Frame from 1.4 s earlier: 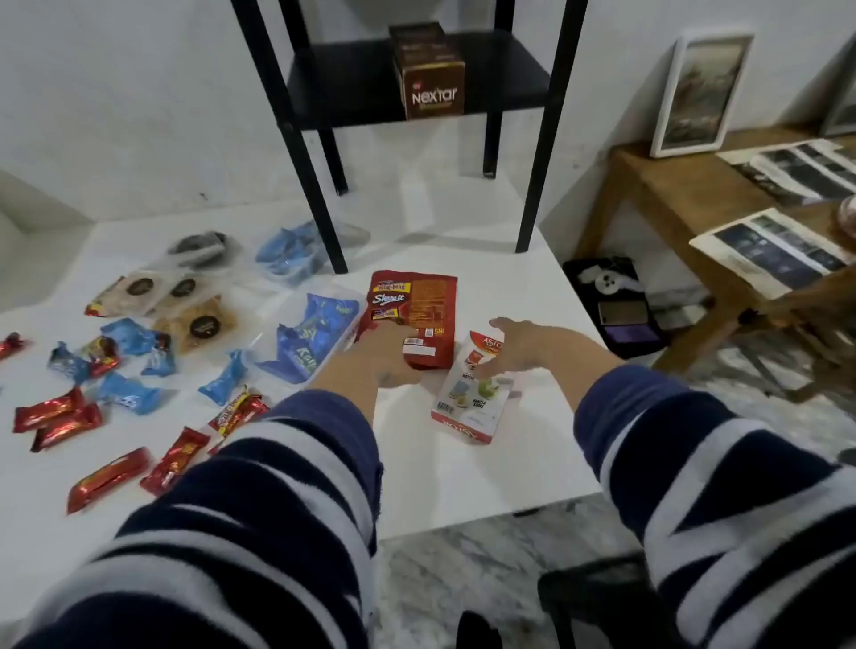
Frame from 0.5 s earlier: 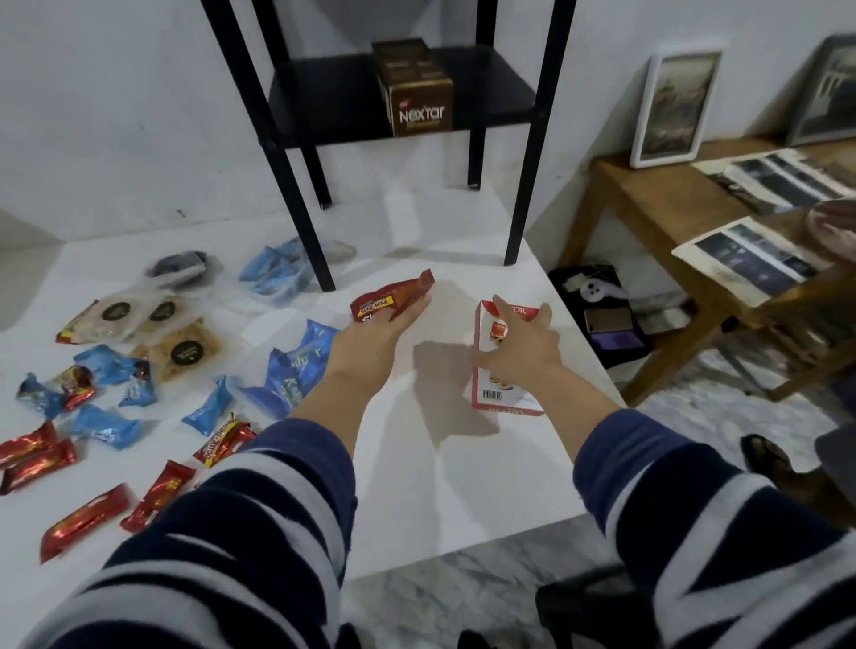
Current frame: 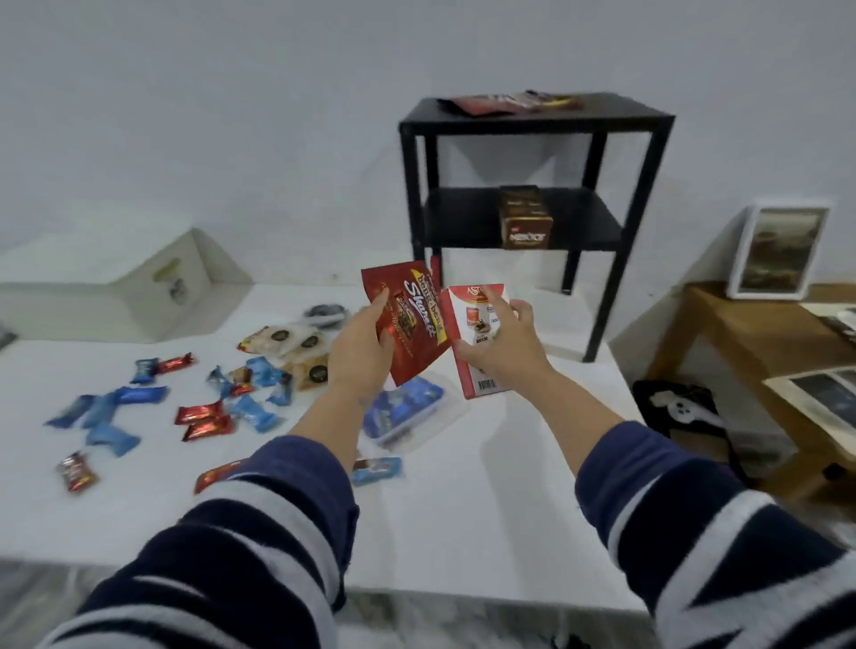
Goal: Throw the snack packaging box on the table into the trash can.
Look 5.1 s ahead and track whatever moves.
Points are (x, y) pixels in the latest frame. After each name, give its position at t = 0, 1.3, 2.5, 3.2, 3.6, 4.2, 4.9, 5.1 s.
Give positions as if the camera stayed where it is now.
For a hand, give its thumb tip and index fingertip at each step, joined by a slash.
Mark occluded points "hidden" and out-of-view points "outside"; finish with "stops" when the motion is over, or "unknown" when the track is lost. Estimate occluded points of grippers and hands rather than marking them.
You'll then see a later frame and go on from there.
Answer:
red Share It snack pouch: (408, 318) outside outside hidden hidden hidden hidden hidden
white and red snack box: (479, 339) outside outside outside hidden hidden hidden hidden
left hand: (383, 327)/(382, 285) outside outside outside outside outside (67, 496)/(133, 452) (188, 389)/(230, 359)
right hand: (453, 340)/(487, 286) outside outside outside outside outside (47, 566)/(163, 520) (205, 450)/(287, 422)

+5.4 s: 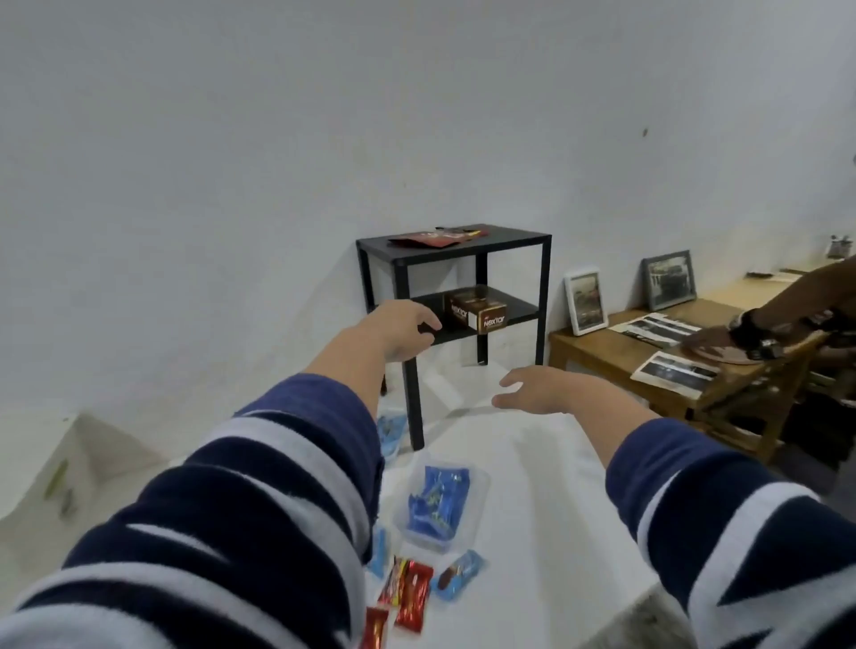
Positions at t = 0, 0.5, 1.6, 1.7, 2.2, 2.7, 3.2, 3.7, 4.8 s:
red Share It snack pouch: (437, 237) (449, 228) (392, 269) (365, 318) outside hidden hidden hidden hidden
brown Nextar box: (475, 310) (475, 301) (470, 334) (458, 357) (171, 601) hidden hidden hidden hidden
left hand: (429, 333)/(438, 324) (463, 243)/(465, 232) (386, 282)/(384, 259) (342, 331)/(344, 302) outside unknown
right hand: (490, 396)/(500, 379) (482, 316)/(488, 297) (465, 349)/(466, 324) (450, 376)/(451, 346) outside/(143, 578) unknown

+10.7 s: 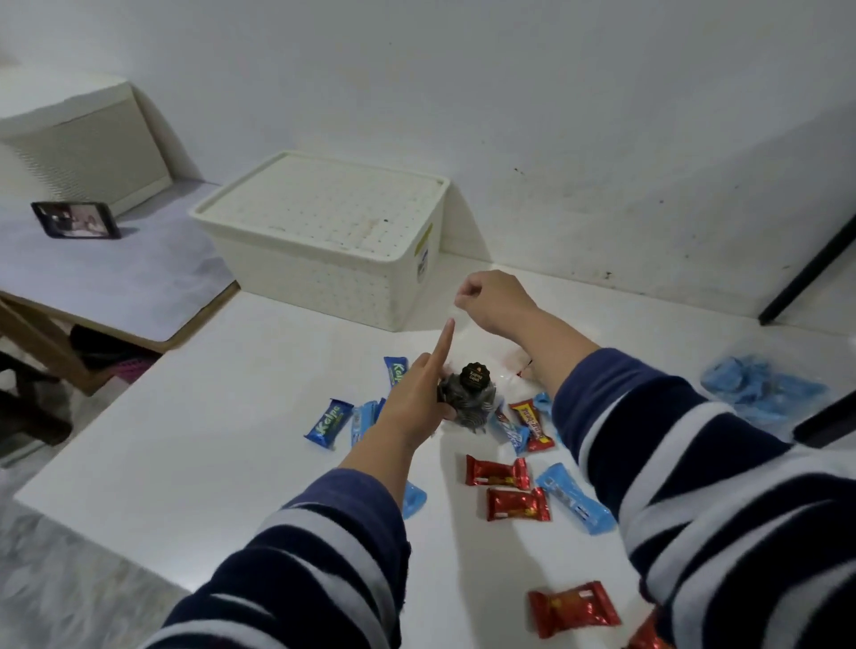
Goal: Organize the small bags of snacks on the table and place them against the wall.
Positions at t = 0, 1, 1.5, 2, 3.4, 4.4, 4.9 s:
clear bag of dark snacks: (471, 388) (483, 317) (486, 323) (489, 326) (508, 256) stops
clear bag of pastel round snacks: (516, 367) (516, 367) (516, 367) (516, 367) (516, 367) (525, 345) (496, 357)
left hand: (445, 407)/(451, 316) (483, 253)/(483, 278) (489, 276)/(496, 286) (486, 341)/(485, 293) (558, 347)/(563, 321) (534, 376)/(519, 318) (501, 394)/(488, 328)
right hand: (460, 295)/(456, 302) (492, 276)/(490, 278) (516, 283)/(506, 288) (522, 284)/(534, 268) (595, 315)/(587, 305) (580, 320)/(564, 308) (551, 344)/(550, 341)

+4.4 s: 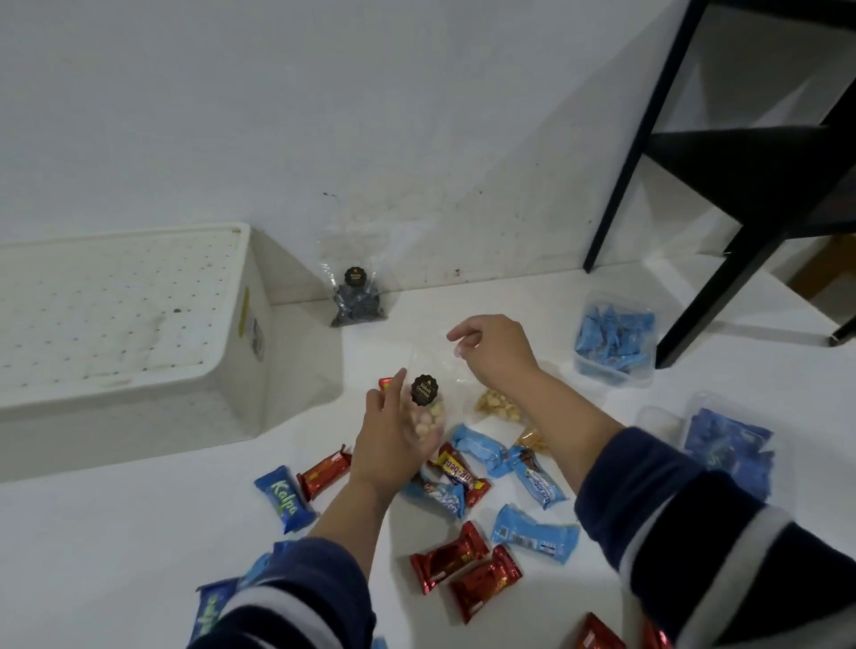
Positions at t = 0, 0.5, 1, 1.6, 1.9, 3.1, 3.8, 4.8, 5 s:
clear bag of pastel round snacks: (425, 404) (399, 425) (406, 430) (406, 431) (403, 430) (402, 430) (405, 429) (407, 445) (407, 447)
left hand: (444, 424)/(402, 364) (417, 457)/(372, 390) (419, 477)/(386, 392) (418, 476)/(387, 394) (418, 476)/(386, 394) (415, 476)/(387, 395) (416, 475)/(388, 394) (402, 387)/(411, 396) (403, 388)/(410, 399)
right hand: (466, 345)/(446, 339) (447, 382)/(443, 376) (454, 378)/(445, 372) (430, 377)/(429, 378) (414, 376)/(414, 374) (398, 367)/(391, 368) (407, 371)/(403, 361) (427, 389)/(428, 397) (435, 387)/(426, 399)

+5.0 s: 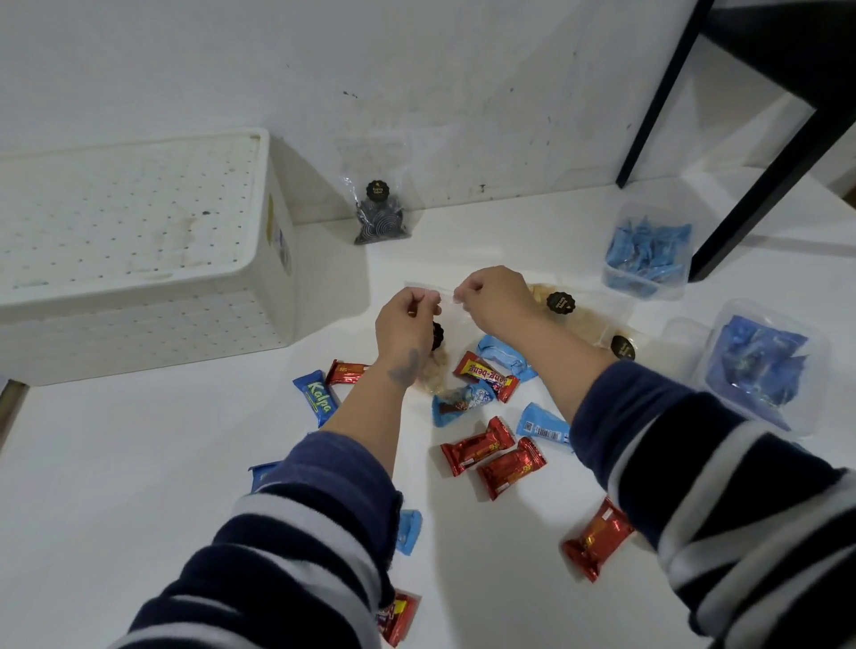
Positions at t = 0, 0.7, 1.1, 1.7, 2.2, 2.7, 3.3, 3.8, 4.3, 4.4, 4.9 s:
clear bag of pastel round snacks: (435, 351) (424, 330) (437, 210) stops
clear bag of tan nuts: (554, 302) (554, 302) (554, 302) (554, 302) (554, 302) (540, 302) (477, 317) (476, 321) stops
left hand: (430, 292)/(437, 303) (410, 344)/(408, 300) (442, 230)/(424, 184) (437, 230)/(425, 202) (526, 330)/(549, 278) (516, 320)/(541, 267) (487, 349)/(451, 281) (486, 358)/(454, 287) stops
right hand: (462, 292)/(453, 304) (448, 332)/(439, 293) (453, 203)/(452, 169) (469, 212)/(464, 192) (608, 274)/(598, 260) (602, 308)/(588, 278) (518, 263)/(506, 254) (527, 276)/(530, 281) (513, 273)/(512, 278) (515, 273)/(510, 283) (507, 275)/(503, 282)

